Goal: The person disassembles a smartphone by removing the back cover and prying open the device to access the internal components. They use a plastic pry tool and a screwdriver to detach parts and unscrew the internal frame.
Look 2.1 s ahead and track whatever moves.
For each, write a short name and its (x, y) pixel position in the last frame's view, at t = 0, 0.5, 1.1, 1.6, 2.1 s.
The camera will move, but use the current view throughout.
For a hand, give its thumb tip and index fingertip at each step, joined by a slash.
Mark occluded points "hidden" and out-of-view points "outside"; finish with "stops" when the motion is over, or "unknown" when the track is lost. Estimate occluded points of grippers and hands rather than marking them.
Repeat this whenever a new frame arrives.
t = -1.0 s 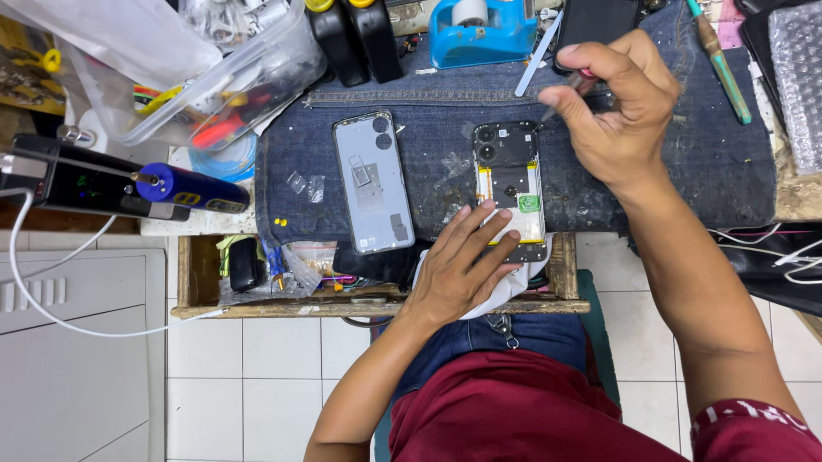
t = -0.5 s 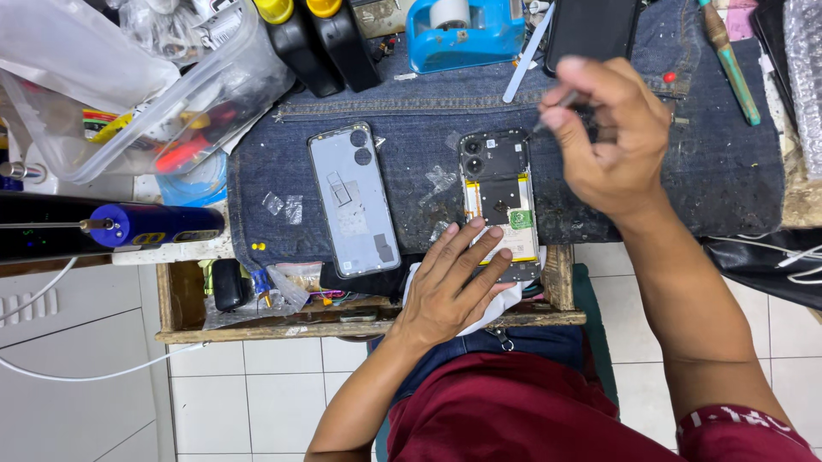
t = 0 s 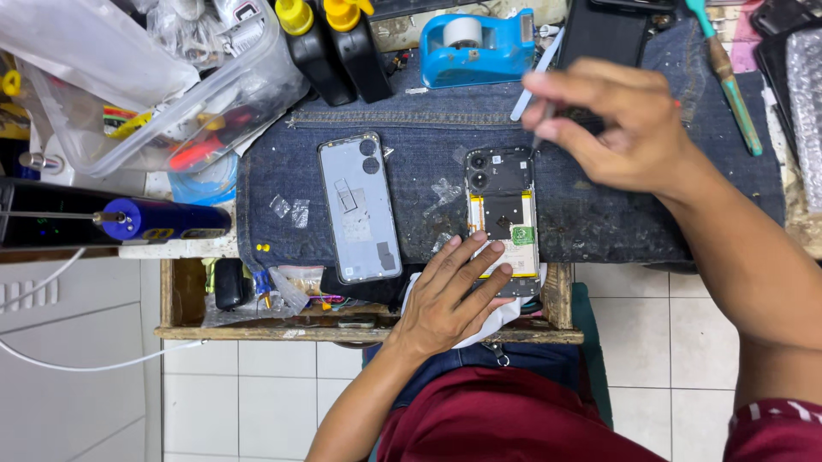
small screwdriver with red cap: (542, 126) (539, 112) (526, 123) (517, 121) (510, 123)
right hand: (531, 129)/(527, 85) (539, 119)/(547, 64) (505, 143)/(518, 104) (507, 137)/(512, 92) (503, 136)/(511, 89)

